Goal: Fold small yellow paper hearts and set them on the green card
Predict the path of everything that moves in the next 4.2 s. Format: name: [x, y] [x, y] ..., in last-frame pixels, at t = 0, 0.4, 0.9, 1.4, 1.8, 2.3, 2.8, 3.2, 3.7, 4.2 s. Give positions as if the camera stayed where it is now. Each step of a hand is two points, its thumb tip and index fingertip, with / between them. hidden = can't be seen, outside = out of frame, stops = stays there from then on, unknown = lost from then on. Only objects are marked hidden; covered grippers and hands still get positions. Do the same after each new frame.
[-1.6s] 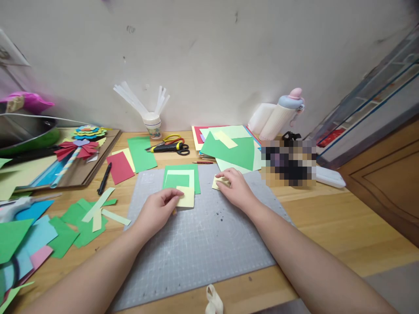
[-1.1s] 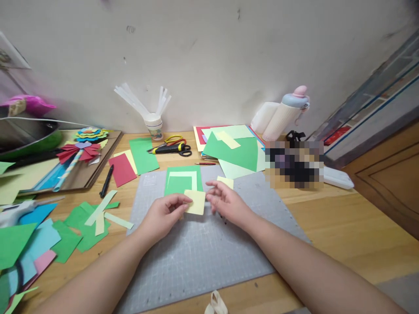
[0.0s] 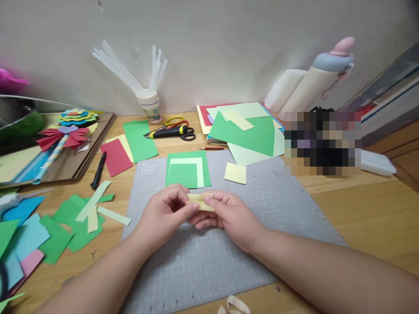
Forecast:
left hand: [197, 204]/[188, 210] [195, 201]/[184, 205] [195, 201]/[184, 192] [198, 204]/[195, 208] [198, 202]/[195, 211] [198, 203]/[197, 209] [198, 203]/[196, 210] stops
right hand: [200, 196]/[191, 202] [205, 195]/[189, 200] [196, 201]/[190, 204] [197, 203]/[194, 207] [197, 203]/[197, 209] stops

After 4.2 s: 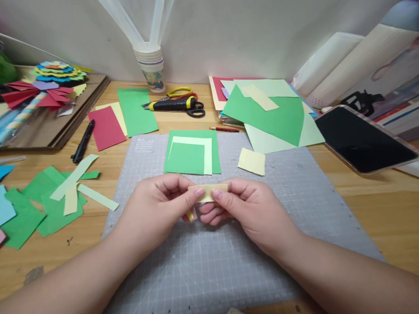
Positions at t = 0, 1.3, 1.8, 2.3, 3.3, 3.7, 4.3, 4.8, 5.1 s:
small yellow paper square: [208, 192] [211, 196] [210, 198] [210, 200] [210, 217] [206, 209] [208, 197] [210, 193] [212, 202]
left hand: [207, 191]/[201, 204] [204, 195]/[198, 208] [202, 197]/[196, 210] [204, 199]/[198, 211] [209, 199]/[203, 210] [199, 187]/[193, 203] [196, 182]/[189, 199] [209, 196]/[217, 187] [207, 194]/[205, 206]
right hand: [206, 189]/[204, 202] [207, 202]/[224, 208] [208, 200]/[221, 203] [220, 191]/[227, 199] [205, 203]/[213, 212] [211, 202]/[220, 215] [218, 190]/[220, 196] [212, 187]/[224, 199] [215, 185]/[225, 198]

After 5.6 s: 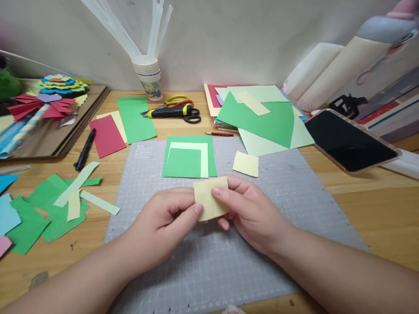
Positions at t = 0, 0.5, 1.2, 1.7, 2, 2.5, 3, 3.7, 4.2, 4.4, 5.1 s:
left hand: [206, 204]/[212, 233] [198, 207]/[210, 205] [204, 195]/[192, 187] [207, 196]/[201, 203] [206, 196]/[201, 204] [204, 193]/[197, 201] [203, 193]/[197, 202] [205, 194]/[198, 203] [203, 191]/[198, 201] stops
right hand: [212, 187]/[210, 194] [214, 184]/[203, 183] [204, 200]/[197, 202] [203, 197]/[201, 205] [202, 198]/[204, 205] [203, 196]/[204, 205] [204, 196]/[205, 204] [209, 190]/[206, 204] [207, 192]/[205, 200] stops

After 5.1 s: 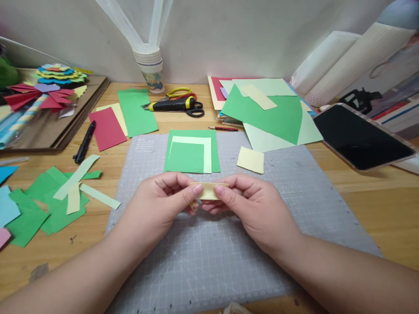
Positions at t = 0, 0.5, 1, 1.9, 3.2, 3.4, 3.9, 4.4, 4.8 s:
small yellow paper square: [208, 192] [208, 192] [212, 208] [205, 189] [209, 195] [209, 194] [208, 195] [203, 190] [200, 186]
left hand: [205, 186]/[199, 197] [207, 186]/[199, 197] [212, 198]/[206, 209] [199, 187]/[194, 195] [204, 194]/[198, 202] [205, 194]/[198, 200] [203, 193]/[198, 202] [200, 189]/[195, 195] [196, 186]/[193, 192]
right hand: [211, 186]/[209, 194] [212, 185]/[209, 195] [206, 201]/[213, 210] [208, 194]/[214, 192] [224, 177]/[218, 193] [211, 189]/[220, 201] [208, 194]/[222, 208] [204, 199]/[213, 207] [203, 206]/[213, 214]

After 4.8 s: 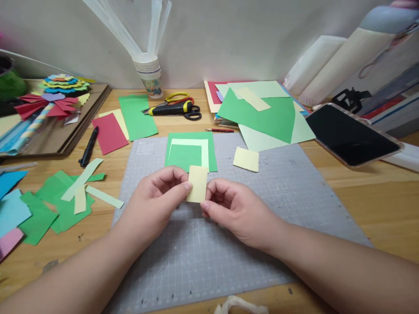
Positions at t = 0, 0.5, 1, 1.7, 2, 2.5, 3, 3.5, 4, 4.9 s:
small yellow paper square: [197, 184] [206, 193] [209, 184] [206, 182] [212, 194] [214, 221] [216, 219] stops
left hand: [193, 184]/[191, 190] [203, 192]/[199, 199] [203, 195]/[196, 204] [189, 193]/[207, 186] [204, 201]/[202, 207] [210, 241]/[212, 246] [210, 235]/[213, 242] [210, 225]/[206, 233] stops
right hand: [200, 202]/[209, 209] [208, 182]/[217, 194] [208, 185]/[212, 177] [212, 181]/[220, 171] [212, 188]/[214, 184] [233, 230]/[233, 236] [233, 226]/[238, 237] [230, 221]/[235, 228] stops

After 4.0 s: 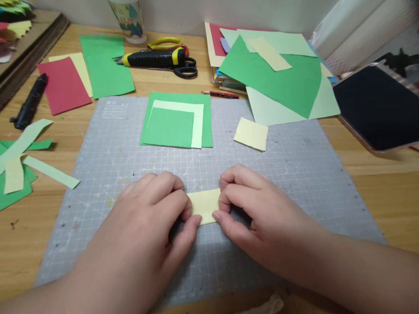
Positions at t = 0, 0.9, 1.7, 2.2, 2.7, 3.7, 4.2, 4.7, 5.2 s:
small yellow paper square: [204, 206] [205, 207] [202, 207] [206, 205] [204, 207] [204, 208] [207, 204] [224, 236] [202, 210]
left hand: [194, 213]/[187, 225] [194, 213]/[186, 225] [186, 228]/[207, 227] [184, 234]/[204, 236] [187, 236]/[207, 233] unknown
right hand: [221, 209]/[226, 218] [221, 209]/[225, 218] [223, 208]/[226, 220] [236, 237]/[221, 236] [243, 245]/[229, 234] [240, 242]/[233, 237] [228, 218]/[221, 217] [212, 240]/[215, 240] [227, 253]/[218, 256]

